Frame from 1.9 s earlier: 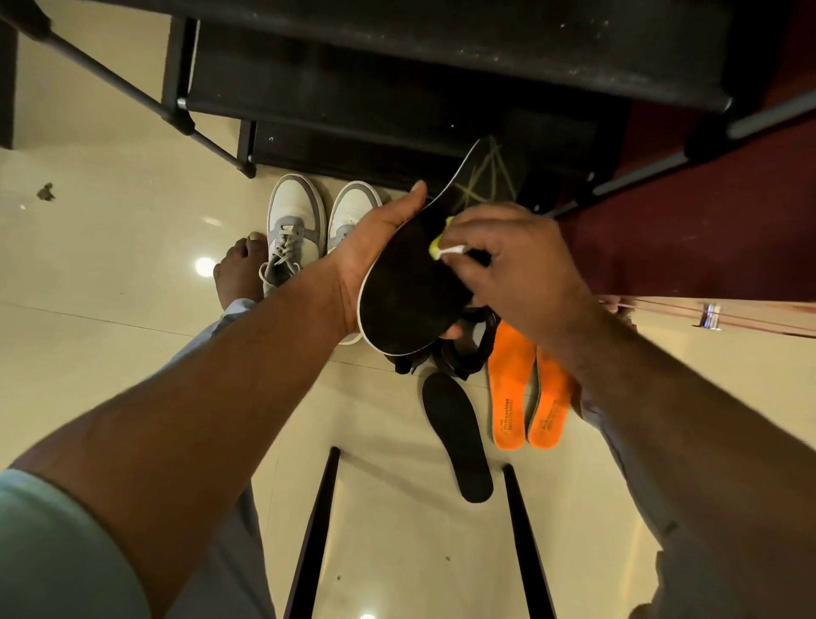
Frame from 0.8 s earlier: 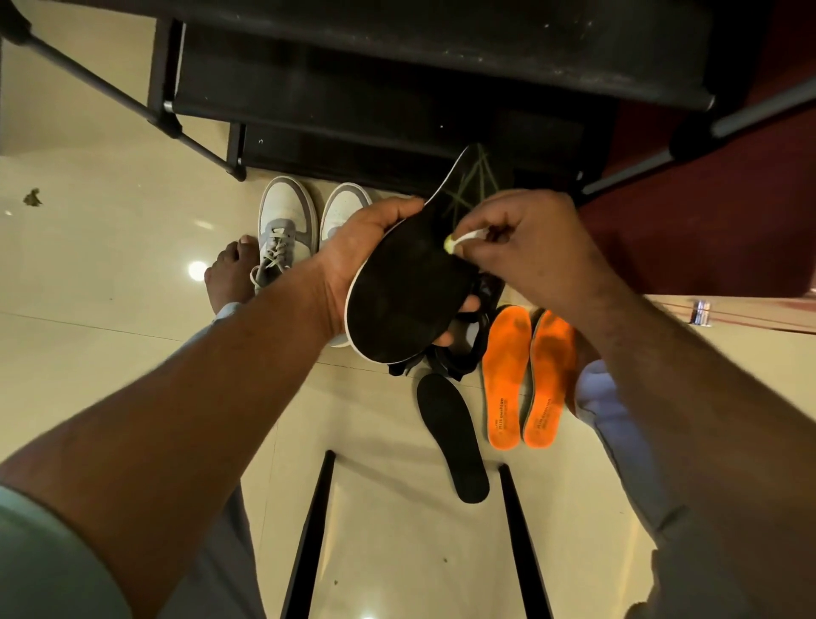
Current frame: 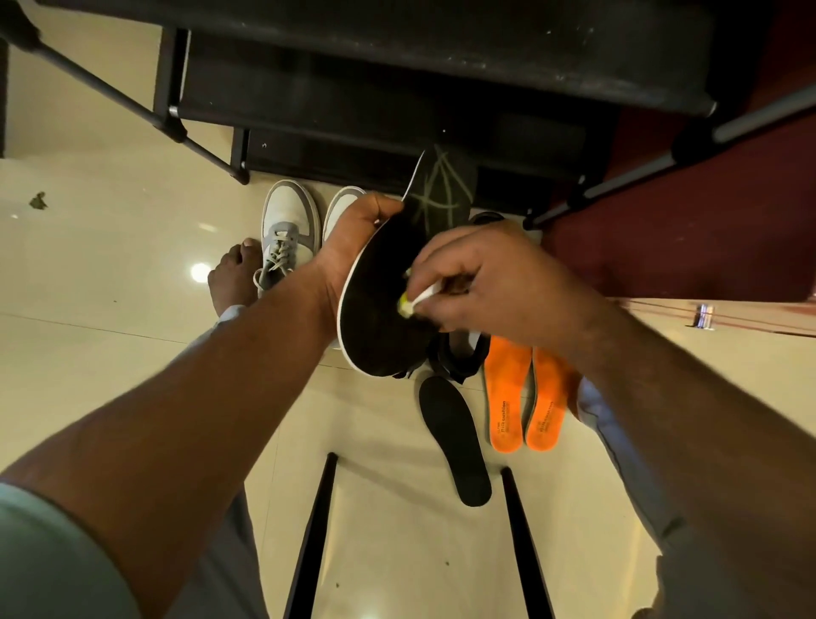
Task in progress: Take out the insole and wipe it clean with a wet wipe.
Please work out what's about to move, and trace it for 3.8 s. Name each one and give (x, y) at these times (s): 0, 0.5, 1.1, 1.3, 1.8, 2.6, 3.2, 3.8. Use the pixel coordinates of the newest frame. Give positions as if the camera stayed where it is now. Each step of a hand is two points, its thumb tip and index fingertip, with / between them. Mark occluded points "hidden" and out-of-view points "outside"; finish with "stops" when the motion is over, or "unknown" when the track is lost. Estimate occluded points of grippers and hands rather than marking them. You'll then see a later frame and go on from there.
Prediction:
black insole with white edge: (402, 262) (391, 246) (394, 250) (401, 247) (400, 230) (394, 225) (405, 239) (417, 242)
white wet wipe with yellow stain: (417, 300) (397, 338) (420, 335) (462, 272) (452, 221) (417, 296) (441, 265) (430, 268)
left hand: (410, 210)/(422, 226) (386, 199)/(402, 219) (384, 200)/(400, 215) (394, 196)/(401, 207) (370, 182)/(425, 200) (362, 184)/(428, 188) (388, 191)/(455, 211) (399, 194)/(450, 215)
right hand: (417, 304)/(405, 294) (395, 339)/(383, 336) (416, 335)/(406, 331) (450, 277)/(439, 276) (450, 227)/(448, 206) (419, 293)/(398, 284) (430, 263)/(431, 251) (429, 277)/(412, 265)

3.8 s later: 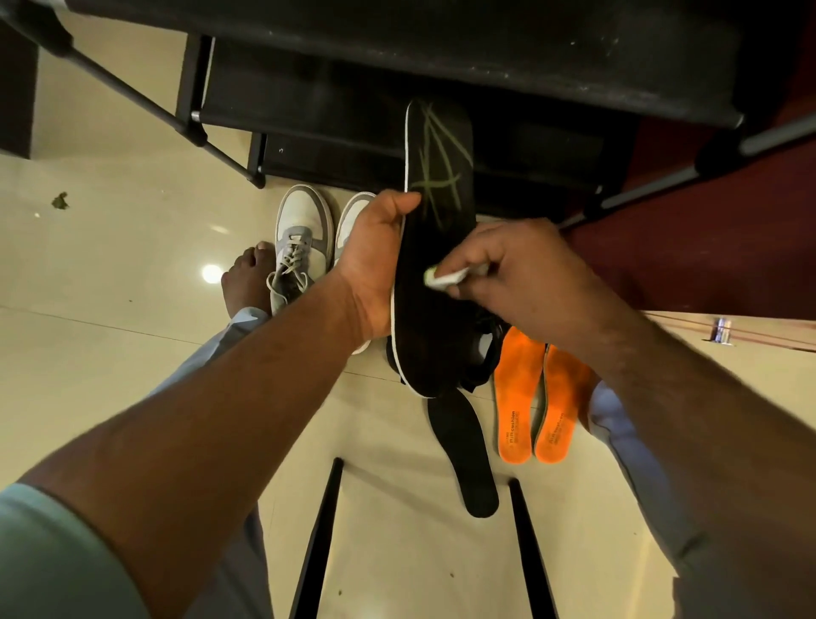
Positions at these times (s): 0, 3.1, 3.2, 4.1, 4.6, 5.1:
black insole with white edge: (433, 249) hidden hidden hidden hidden (447, 365)
white wet wipe with yellow stain: (446, 276) (455, 263) (430, 281) (450, 277) (450, 272) (482, 244)
right hand: (445, 285)/(428, 272) (470, 260)/(448, 259) (444, 275)/(422, 273) (440, 281)/(432, 274) (437, 280)/(428, 265) (480, 235)/(473, 232)

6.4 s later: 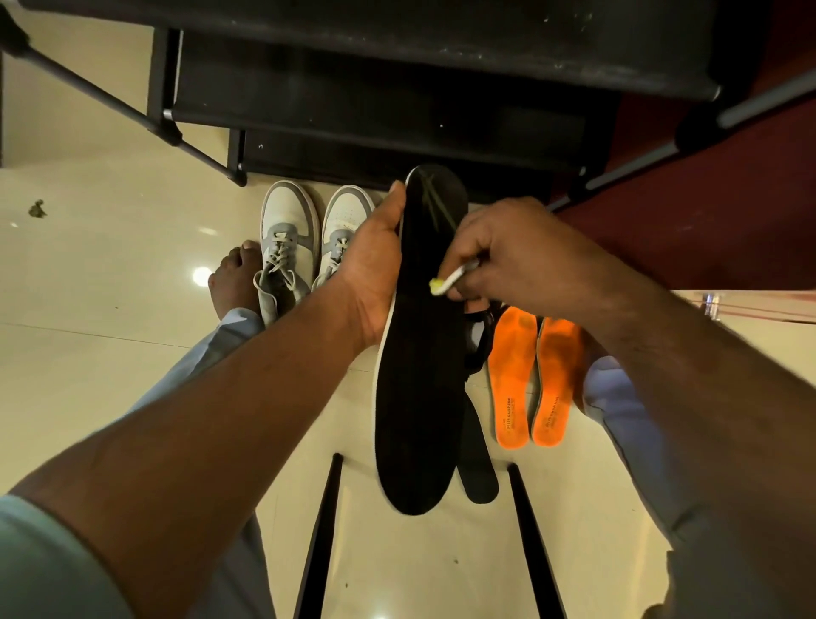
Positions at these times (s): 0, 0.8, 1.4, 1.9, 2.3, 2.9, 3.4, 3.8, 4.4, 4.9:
black insole with white edge: (423, 345) (403, 368) (380, 361) (378, 362) (383, 371) (380, 370) (383, 371) (388, 373) (385, 368) (398, 361)
white wet wipe with yellow stain: (446, 281) (447, 284) (458, 284) (478, 251) (496, 231) (433, 292) (469, 233) (488, 223) (440, 260) (485, 224)
left hand: (404, 187)/(470, 225) (423, 204)/(464, 234) (422, 199)/(460, 235) (439, 205)/(480, 246) (454, 212)/(486, 259) (434, 212)/(465, 237) (448, 214)/(482, 250) (460, 220)/(490, 260) (441, 220)/(469, 240) (452, 208)/(484, 249)
right hand: (443, 289)/(436, 283) (449, 282)/(434, 279) (470, 275)/(447, 275) (497, 249)/(471, 245) (514, 223)/(490, 217) (453, 292)/(432, 290) (490, 228)/(464, 220) (504, 216)/(481, 207) (459, 257)/(431, 253) (503, 220)/(476, 213)

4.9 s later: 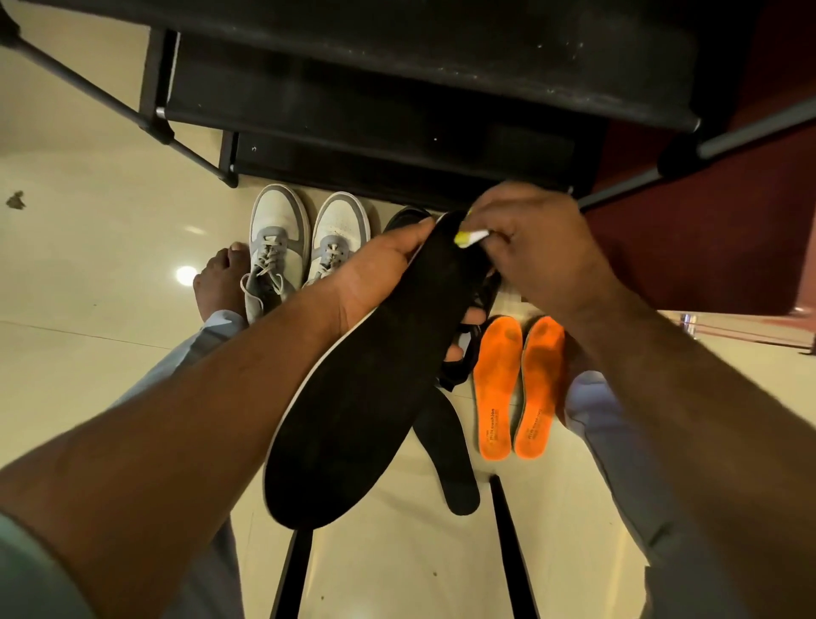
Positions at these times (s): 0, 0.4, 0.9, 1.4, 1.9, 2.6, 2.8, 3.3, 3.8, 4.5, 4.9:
black insole with white edge: (380, 370) (382, 361) (376, 360) (386, 356) (385, 367) (402, 350) (406, 342) (414, 329) (393, 357) (422, 306) (406, 281)
white wet wipe with yellow stain: (471, 237) (456, 251) (388, 323) (410, 289) (481, 227) (444, 279) (440, 277) (435, 269) (455, 275) (532, 195) (422, 256)
left hand: (439, 220)/(469, 262) (417, 213)/(455, 247) (409, 210)/(442, 241) (406, 210)/(440, 237) (434, 222)/(476, 271) (407, 204)/(446, 237) (391, 193)/(437, 225) (375, 188)/(432, 215) (417, 207)/(454, 240) (437, 212)/(466, 250) (419, 209)/(462, 247)
right hand: (488, 235)/(463, 226) (473, 247)/(446, 240) (397, 311)/(378, 312) (420, 282)/(396, 275) (478, 227)/(468, 216) (431, 276)/(432, 267) (427, 278)/(424, 268) (422, 270)/(427, 258) (443, 272)/(444, 261) (527, 191)/(524, 187) (417, 264)/(412, 259)

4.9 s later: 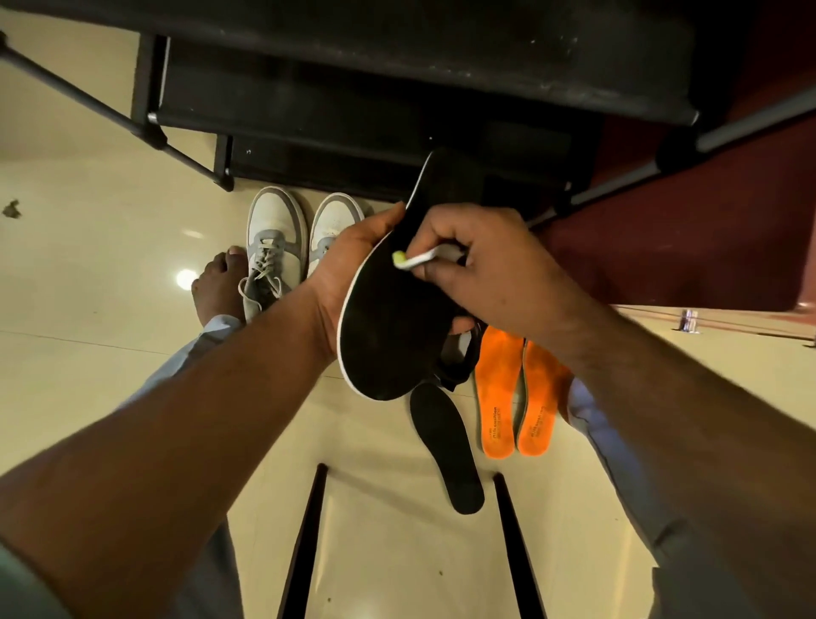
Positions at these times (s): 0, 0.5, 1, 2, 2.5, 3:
black insole with white edge: (402, 283) (405, 278) (423, 261) (406, 287) (431, 268) (425, 256)
white wet wipe with yellow stain: (418, 258) (406, 264) (436, 245) (402, 270) (452, 229) (456, 237)
left hand: (414, 210)/(458, 247) (409, 212)/(447, 238) (416, 209)/(450, 214) (414, 220)/(452, 255) (416, 217)/(456, 242) (418, 209)/(451, 223)
right hand: (413, 266)/(408, 261) (413, 269)/(405, 262) (444, 250)/(434, 240) (414, 265)/(396, 256) (451, 232)/(442, 217) (446, 229)/(444, 224)

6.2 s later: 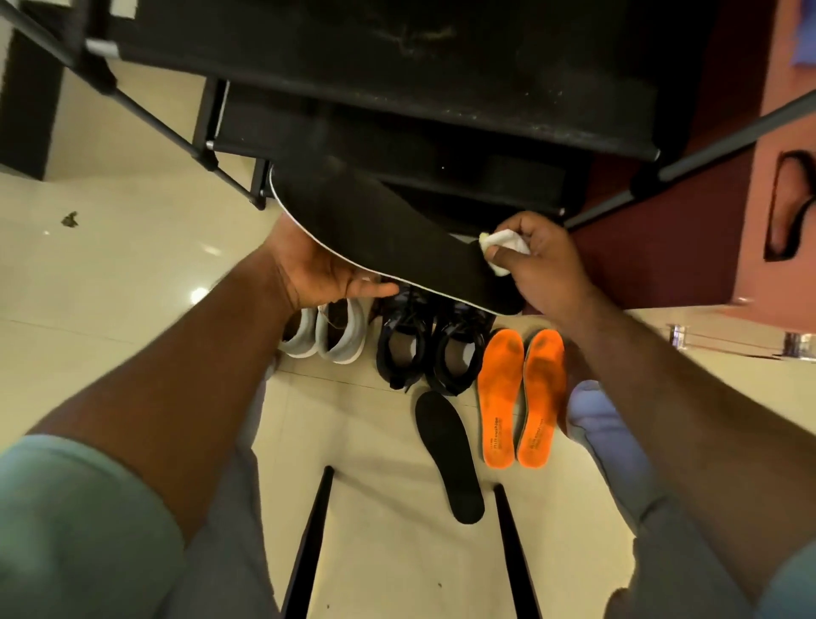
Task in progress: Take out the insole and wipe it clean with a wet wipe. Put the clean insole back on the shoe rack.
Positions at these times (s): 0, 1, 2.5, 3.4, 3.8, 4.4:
black insole with white edge: (389, 236) (391, 441) (376, 435) stops
white wet wipe with yellow stain: (502, 248) (408, 404) outside outside outside hidden
left hand: (340, 184)/(393, 221) (379, 405)/(366, 403) (767, 357)/(744, 333) outside outside (493, 414)/(492, 403)
right hand: (485, 251)/(493, 240) (404, 407)/(405, 406) outside outside outside (539, 379)/(544, 380)

